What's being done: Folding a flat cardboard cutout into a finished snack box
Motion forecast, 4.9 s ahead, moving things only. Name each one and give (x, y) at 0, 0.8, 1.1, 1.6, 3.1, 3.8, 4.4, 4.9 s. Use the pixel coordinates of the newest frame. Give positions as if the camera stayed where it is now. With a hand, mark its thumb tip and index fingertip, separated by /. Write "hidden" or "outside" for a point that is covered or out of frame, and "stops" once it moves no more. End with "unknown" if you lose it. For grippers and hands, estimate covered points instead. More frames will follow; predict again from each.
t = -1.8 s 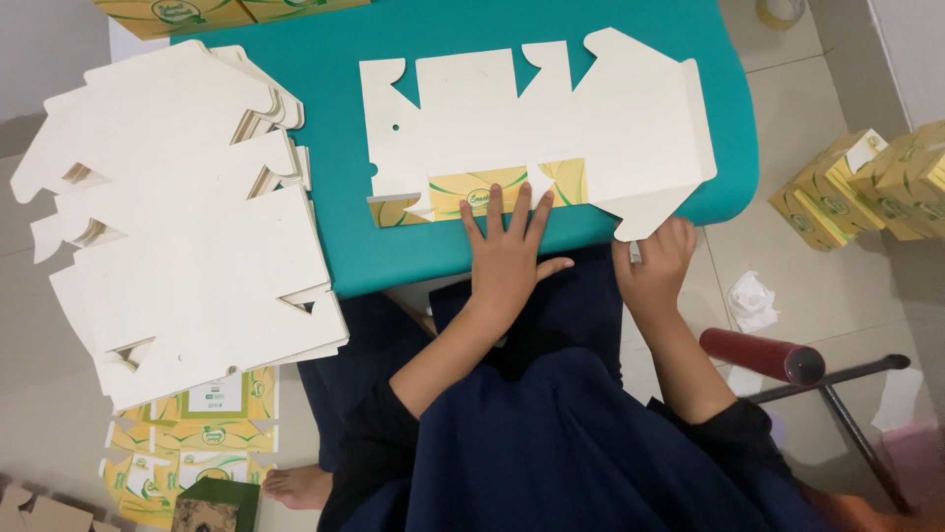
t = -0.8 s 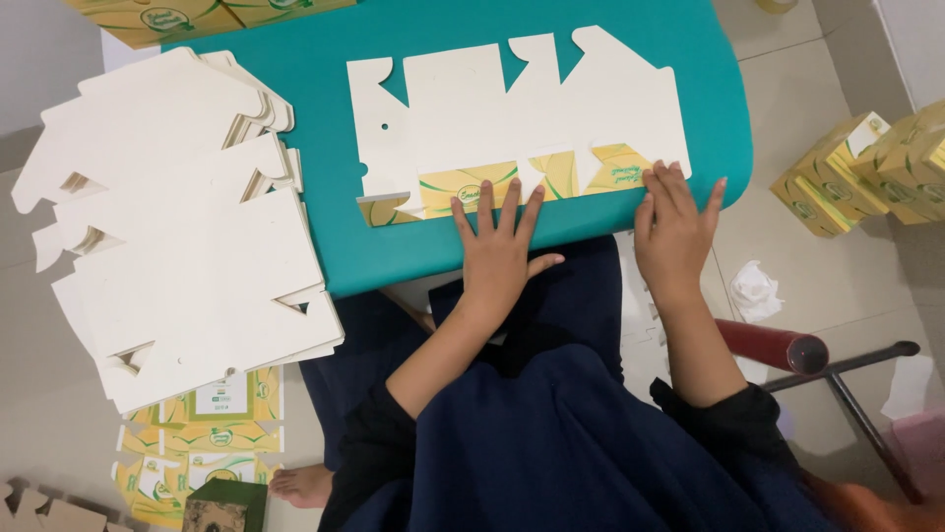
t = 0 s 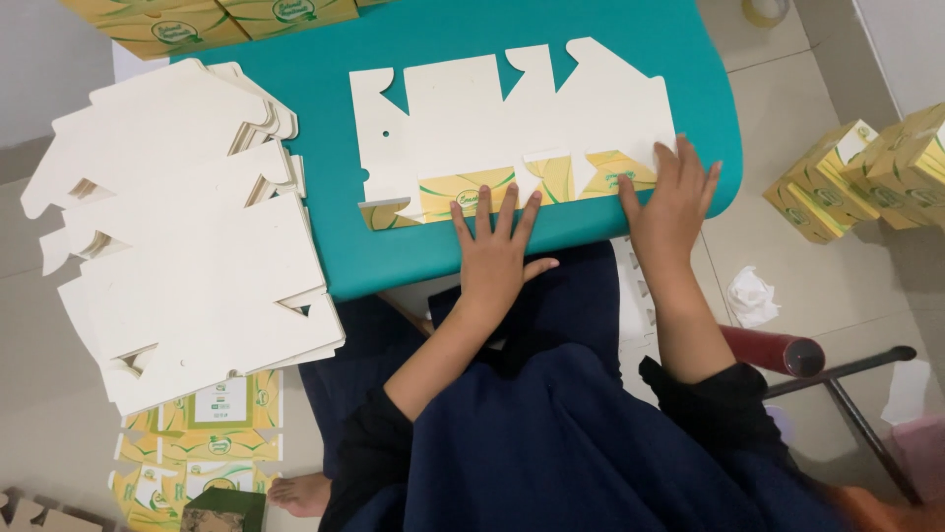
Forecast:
yellow and white cardboard snack box: (517, 136) (506, 137) (505, 135) (488, 157) (546, 153) (524, 151) stops
left hand: (559, 263)/(540, 192) (561, 268)/(539, 193) (562, 263)/(534, 193) (605, 308)/(591, 230) (439, 253)/(399, 211) (464, 255)/(413, 214) (481, 275)/(432, 212) (504, 270)/(445, 207)
right hand: (622, 178)/(655, 153) (622, 147)/(636, 94) (636, 115)/(647, 76) (633, 171)/(641, 137) (447, 206)/(420, 164) (439, 197)/(431, 178) (462, 242)/(440, 216) (504, 261)/(492, 225)

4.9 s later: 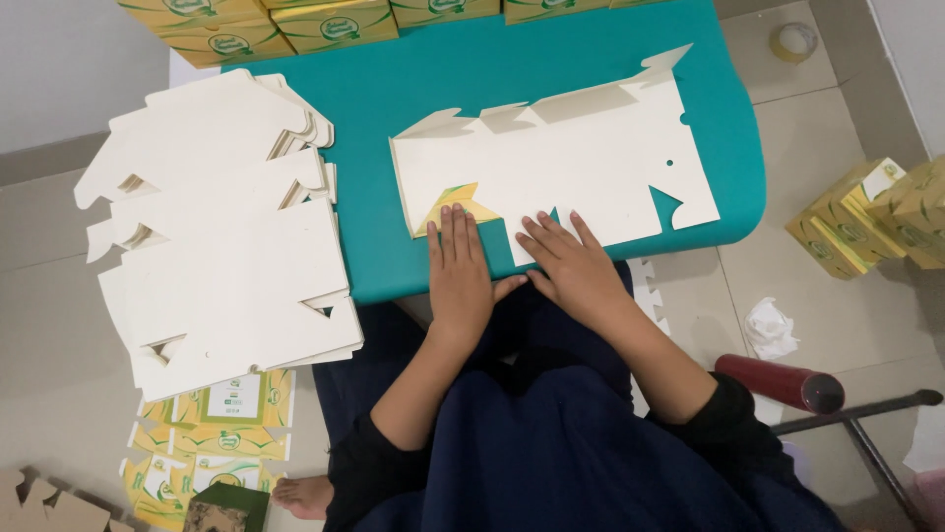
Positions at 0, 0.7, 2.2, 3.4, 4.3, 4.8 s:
yellow and white cardboard snack box: (551, 166) (555, 156) (547, 161) (547, 153) (525, 170) (519, 163)
left hand: (526, 280)/(472, 217) (540, 285)/(507, 209) (548, 272)/(514, 204) (546, 273)/(514, 206) (525, 270)/(483, 212) (573, 216)/(566, 171)
right hand: (528, 270)/(516, 235) (518, 196)/(530, 169) (597, 207)/(609, 186) (575, 227)/(573, 203) (688, 255)/(663, 229) (655, 208)/(667, 202)

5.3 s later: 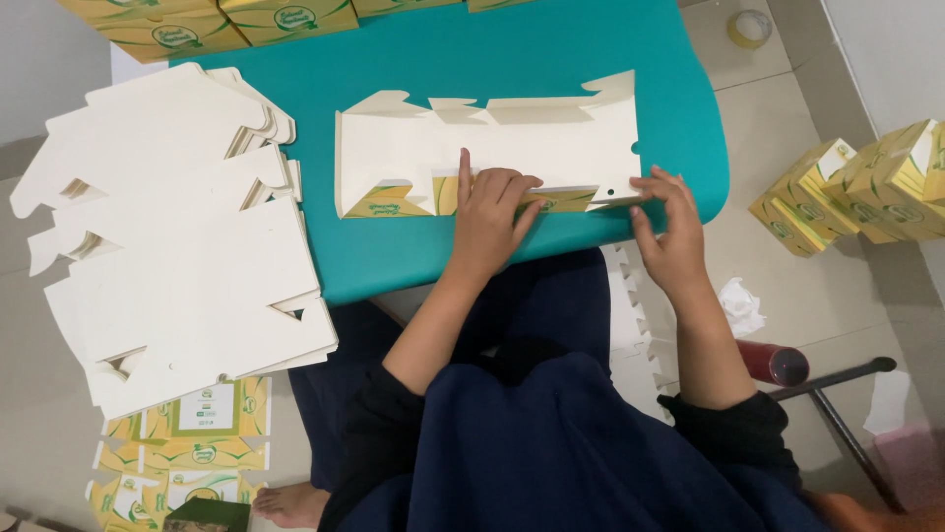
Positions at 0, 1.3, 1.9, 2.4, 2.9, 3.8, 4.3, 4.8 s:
yellow and white cardboard snack box: (487, 155) (473, 156) (476, 149) (482, 139) (486, 134) (504, 167) (510, 141) (527, 132)
left hand: (543, 198)/(536, 182) (485, 214)/(472, 185) (474, 207)/(471, 205) (506, 191)/(510, 189) (526, 198)/(532, 188) (444, 191)/(451, 205) (508, 249)/(485, 191) (487, 221)/(495, 202)
right hand: (632, 206)/(637, 201) (547, 195)/(553, 190) (546, 191)/(555, 190) (546, 192)/(554, 191) (545, 196)/(554, 195) (559, 198)/(541, 190) (531, 216)/(528, 210) (533, 195)/(530, 187)

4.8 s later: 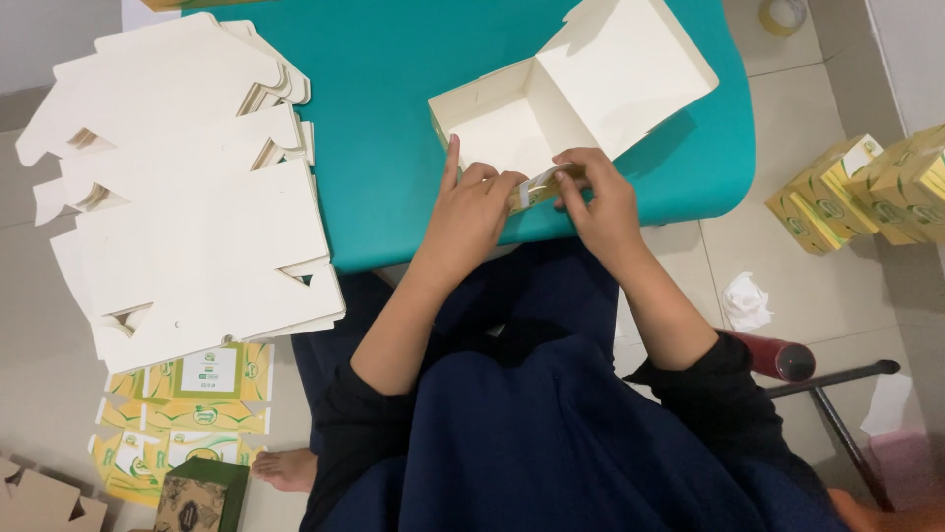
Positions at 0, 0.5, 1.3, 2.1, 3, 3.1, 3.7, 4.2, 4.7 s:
yellow and white cardboard snack box: (558, 106) (554, 105) (551, 110) (530, 108) (532, 111) (529, 113) (525, 129) (526, 134) (524, 141)
left hand: (508, 199)/(519, 179) (506, 200)/(511, 178) (486, 197)/(481, 196) (525, 210)/(522, 166) (437, 64)/(462, 64) (464, 86)/(453, 68) (467, 130)/(443, 73) (462, 138)/(444, 82) (450, 160)/(450, 82)
right hand: (559, 174)/(557, 165) (544, 188)/(535, 170) (537, 199)/(527, 192) (568, 160)/(571, 170) (607, 87)/(627, 16) (617, 67)/(614, 18) (592, 126)/(590, 67) (598, 139)/(585, 78) (590, 151)/(583, 85)

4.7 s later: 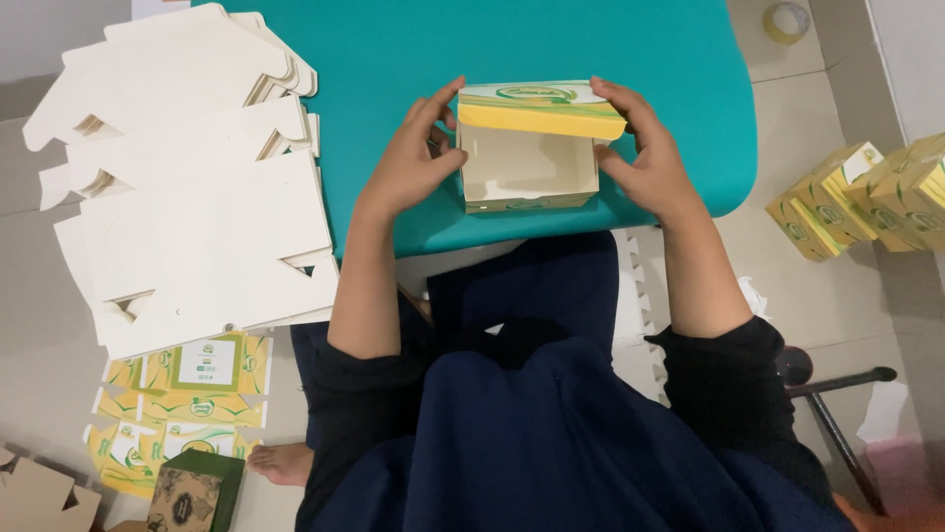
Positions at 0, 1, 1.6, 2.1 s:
yellow and white cardboard snack box: (534, 142) (556, 149) stops
left hand: (461, 159)/(463, 82) (480, 135)/(472, 92) (474, 128)/(475, 95) (511, 208)/(523, 183)
right hand: (600, 153)/(595, 87) (611, 147)/(609, 107) (612, 178)/(611, 124) (610, 190)/(603, 159)

